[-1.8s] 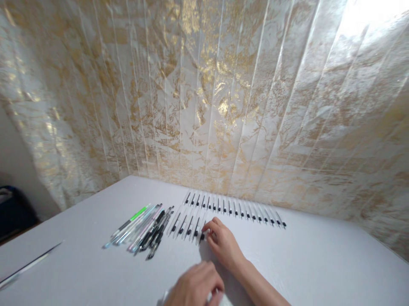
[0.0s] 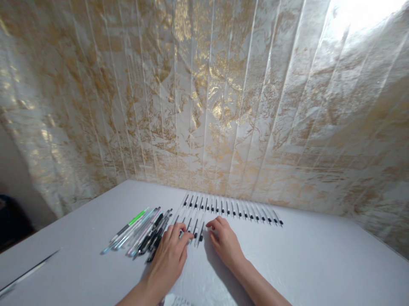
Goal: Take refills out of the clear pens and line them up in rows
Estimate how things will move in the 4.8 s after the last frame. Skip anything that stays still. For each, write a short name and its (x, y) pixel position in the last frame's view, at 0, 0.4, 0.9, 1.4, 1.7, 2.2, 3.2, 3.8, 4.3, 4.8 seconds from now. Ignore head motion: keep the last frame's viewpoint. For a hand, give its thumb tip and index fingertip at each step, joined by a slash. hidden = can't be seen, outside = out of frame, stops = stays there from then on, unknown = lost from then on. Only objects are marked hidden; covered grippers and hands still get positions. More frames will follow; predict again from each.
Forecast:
left hand: (179, 246)/(194, 241) (186, 247)/(196, 240) (190, 242)/(197, 236) (192, 242)/(198, 235) (193, 243)/(199, 234) (194, 243)/(199, 236) (194, 246)/(199, 238) stops
right hand: (215, 235)/(207, 230) (213, 236)/(205, 228) (214, 238)/(205, 229) (213, 240)/(207, 231) (213, 240)/(207, 234) (208, 239)/(205, 236) stops

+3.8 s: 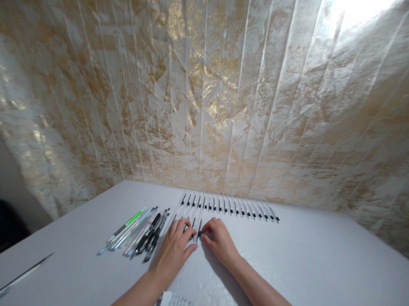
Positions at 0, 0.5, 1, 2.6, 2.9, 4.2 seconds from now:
right hand: (207, 236)/(202, 234) (205, 236)/(201, 234) (205, 236)/(201, 234) (243, 276)/(236, 269) (242, 271)/(236, 264) (249, 253)/(252, 274)

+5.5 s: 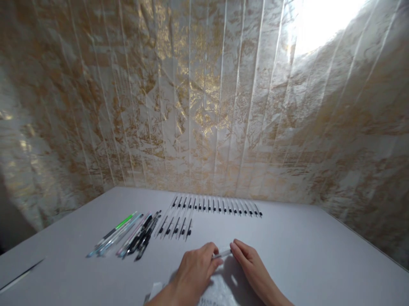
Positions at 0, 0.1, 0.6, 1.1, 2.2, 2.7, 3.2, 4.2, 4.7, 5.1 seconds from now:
clear pen barrel: (220, 255) (219, 253) (222, 249) (222, 249) (218, 245) (198, 229) (194, 231) stops
thin black pen refill: hidden hidden hidden hidden hidden (215, 244) (196, 235) (195, 233) stops
left hand: (215, 261)/(217, 259) (213, 263)/(216, 256) (211, 254)/(214, 256) (212, 254)/(214, 258) (210, 252)/(213, 254) (194, 242)/(195, 235) (185, 256)/(190, 242) (186, 247)/(189, 240) (186, 244)/(189, 236) (186, 241)/(190, 234)
right hand: (230, 243)/(240, 258) (231, 242)/(241, 258) (234, 239)/(242, 253) (233, 239)/(241, 253) (243, 230)/(242, 237) (215, 216)/(218, 221) (203, 252)/(203, 234) (194, 248)/(197, 230) (195, 244)/(197, 228) (195, 243)/(197, 227)

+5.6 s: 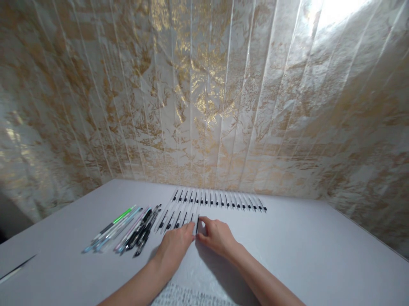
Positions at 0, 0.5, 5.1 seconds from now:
left hand: (190, 237)/(193, 228) (192, 228)/(193, 207) unknown
right hand: (201, 234)/(199, 220) (202, 233)/(195, 220) (202, 235)/(200, 233)

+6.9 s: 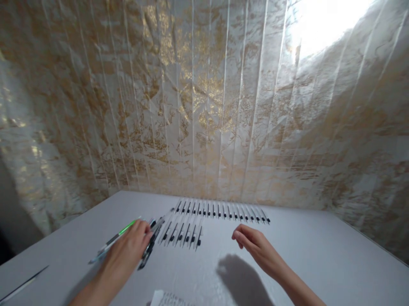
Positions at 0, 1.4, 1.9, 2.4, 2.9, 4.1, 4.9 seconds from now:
clear pen barrel: (160, 221) (221, 259) (222, 260) (218, 257) (216, 248) (203, 244) (206, 240)
thin black pen refill: hidden hidden hidden hidden hidden (240, 237) (211, 243)
left hand: (151, 236)/(150, 241) (208, 265)/(209, 274) (207, 266)/(212, 269) (206, 269)/(211, 264) (201, 256)/(209, 260) (195, 268)/(201, 257) (200, 257)/(203, 241)
right hand: (235, 233)/(236, 244) (233, 245)/(243, 264) (232, 246)/(243, 264) (232, 247)/(237, 262) (232, 248)/(233, 249) (249, 216)/(251, 227) (215, 257)/(214, 239)

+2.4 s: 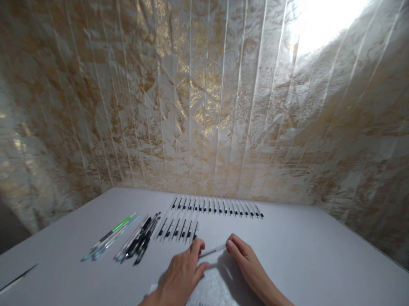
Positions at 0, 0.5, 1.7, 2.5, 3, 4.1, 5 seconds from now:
clear pen barrel: (213, 251) (211, 242) (198, 238) (201, 234) (200, 233) stops
thin black pen refill: hidden hidden (235, 230) (206, 237) (202, 235) stops
left hand: (201, 262)/(206, 257) (196, 250)/(204, 254) (190, 261)/(196, 251) (195, 251)/(198, 236) (197, 246)/(198, 234) (186, 242)/(190, 230) (181, 242)/(187, 226)
right hand: (227, 241)/(231, 255) (226, 241)/(227, 242) (243, 211)/(245, 221) (210, 250)/(209, 233) (206, 245)/(204, 231) (202, 246)/(203, 233) (203, 246)/(202, 232)

